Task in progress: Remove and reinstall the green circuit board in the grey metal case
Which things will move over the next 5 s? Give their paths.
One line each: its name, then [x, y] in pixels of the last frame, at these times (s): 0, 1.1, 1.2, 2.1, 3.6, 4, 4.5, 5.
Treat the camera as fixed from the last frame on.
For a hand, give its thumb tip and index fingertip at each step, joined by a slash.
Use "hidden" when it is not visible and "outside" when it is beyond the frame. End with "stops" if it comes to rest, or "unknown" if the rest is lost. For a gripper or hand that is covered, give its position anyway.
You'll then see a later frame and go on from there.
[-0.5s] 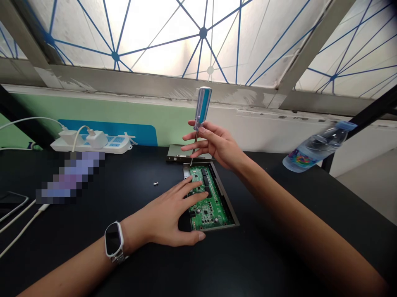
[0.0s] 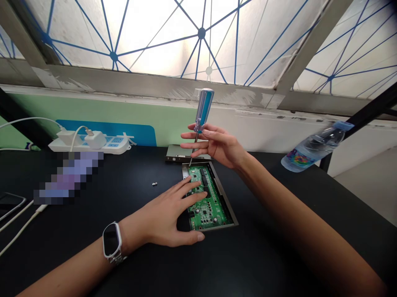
blue-handled screwdriver: [198, 127] [203, 128] [203, 127] [235, 106] [232, 128] [224, 133] [230, 131] [230, 132]
grey metal case with green circuit board: [207, 197] [207, 197] [207, 197] [212, 206] [205, 198] stops
small silver screw: [156, 183] [156, 183] [156, 183] [156, 183] hidden hidden [188, 178] [185, 173]
left hand: [202, 241]/[207, 194] [209, 239]/[209, 195] [209, 238]/[209, 194] [228, 251]/[219, 203] [174, 177]/[175, 175] [155, 184]/[156, 184] [189, 176]/[185, 176] [183, 170]/[184, 174]
right hand: [200, 131]/[190, 128] [195, 136]/[201, 129] [195, 135]/[201, 129] [232, 102]/[227, 107] [228, 120]/[231, 128] [219, 126]/[223, 132] [230, 120]/[230, 130] [230, 120]/[231, 131]

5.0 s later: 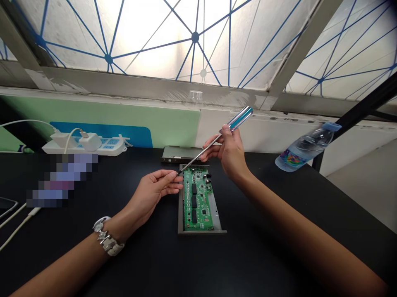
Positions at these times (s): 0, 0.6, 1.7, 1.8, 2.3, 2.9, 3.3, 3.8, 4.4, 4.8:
blue-handled screwdriver: [222, 134] [224, 132] [218, 123] [216, 126] [214, 129] [213, 129] [207, 127] [209, 128] [210, 129] [212, 129]
small silver screw: [179, 174] [178, 169] [204, 166] [204, 168] [200, 167] stops
left hand: [177, 171]/[179, 175] [173, 171]/[175, 172] [187, 198]/[189, 194] [187, 199]/[187, 198] stops
right hand: [222, 122]/[224, 132] [226, 123]/[224, 130] [206, 137]/[211, 144] [204, 139]/[209, 146] [204, 141]/[207, 147] [199, 143]/[209, 150] [198, 148]/[200, 143] [200, 149]/[207, 148] [200, 148]/[208, 151] [198, 147]/[211, 149]

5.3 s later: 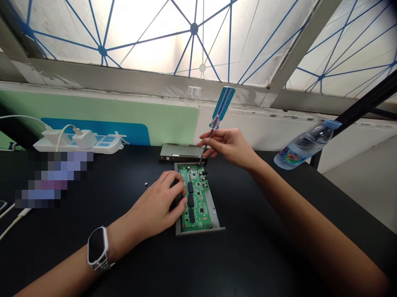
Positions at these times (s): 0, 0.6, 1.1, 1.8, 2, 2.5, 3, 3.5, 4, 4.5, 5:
right hand: [201, 140]/[201, 140] [204, 138]/[201, 136] [201, 139]/[205, 137] [201, 140]/[200, 135] [203, 139]/[201, 140] [201, 139]/[200, 138] [199, 141]/[199, 138] [198, 140]/[209, 147] [201, 141]/[200, 145] [199, 139]/[202, 138] [209, 129]/[200, 125]

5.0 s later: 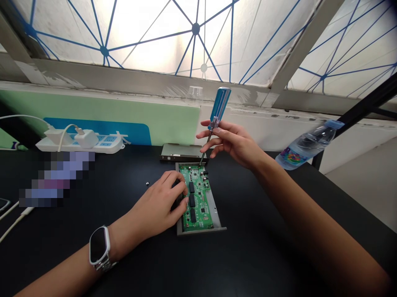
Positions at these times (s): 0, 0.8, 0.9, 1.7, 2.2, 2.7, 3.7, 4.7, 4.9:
blue-handled screwdriver: [213, 125] [215, 126] [215, 126] [216, 125] [216, 125] [217, 125] [219, 130] [218, 130] [216, 127]
small silver screw: [148, 183] [148, 183] [148, 183] hidden hidden hidden [172, 175] [171, 172] [168, 171]
left hand: [185, 197]/[186, 199] [183, 196]/[185, 199] [182, 196]/[185, 199] [177, 186]/[175, 183] [146, 184]/[144, 185] [159, 180]/[156, 184] [172, 171]/[169, 181] [171, 171]/[169, 180] [170, 169]/[168, 179]
right hand: [211, 129]/[201, 125] [209, 130]/[218, 129] [209, 130]/[219, 129] [208, 126]/[220, 128] [209, 127]/[219, 128] [212, 125]/[218, 127] [210, 132]/[218, 129] [205, 137]/[207, 132] [202, 134]/[197, 137]

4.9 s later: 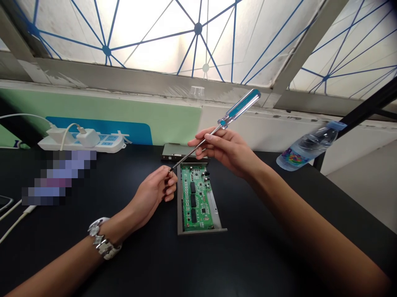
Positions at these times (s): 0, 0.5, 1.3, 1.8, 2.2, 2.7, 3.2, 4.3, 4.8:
blue-handled screwdriver: [219, 127] [225, 119] [205, 128] [203, 130] [204, 130] [204, 128] [205, 129] [207, 129] [203, 129]
grey metal case with green circuit board: [198, 197] [199, 197] [210, 208] [210, 207] stops
small silver screw: [170, 171] [190, 165] [194, 172] stops
left hand: [171, 168]/[169, 179] [188, 191]/[186, 170] [193, 205]/[195, 180] [194, 204]/[194, 180] [195, 202]/[193, 179] [195, 211]/[194, 214] [195, 212]/[194, 213] [196, 213]/[197, 216] [197, 214]/[197, 216]
right hand: [204, 134]/[199, 137] [206, 125]/[207, 135] [194, 137]/[199, 147] [192, 141]/[197, 149] [190, 141]/[197, 150] [191, 143]/[196, 150] [196, 144]/[194, 144] [194, 142]/[205, 146] [194, 143]/[200, 144]

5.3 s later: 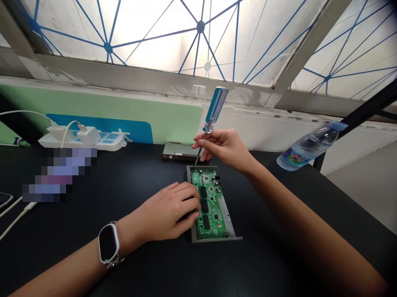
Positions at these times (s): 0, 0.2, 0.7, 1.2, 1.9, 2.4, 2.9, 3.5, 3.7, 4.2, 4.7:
right hand: [195, 142]/[195, 141] [195, 141]/[200, 145] [196, 141]/[196, 142] [196, 143]/[194, 143] [195, 143]/[195, 144] [195, 144]/[199, 148] [200, 136]/[195, 129] [201, 133]/[207, 130] [198, 133]/[207, 130] [208, 129]/[199, 129] [203, 137]/[206, 133]

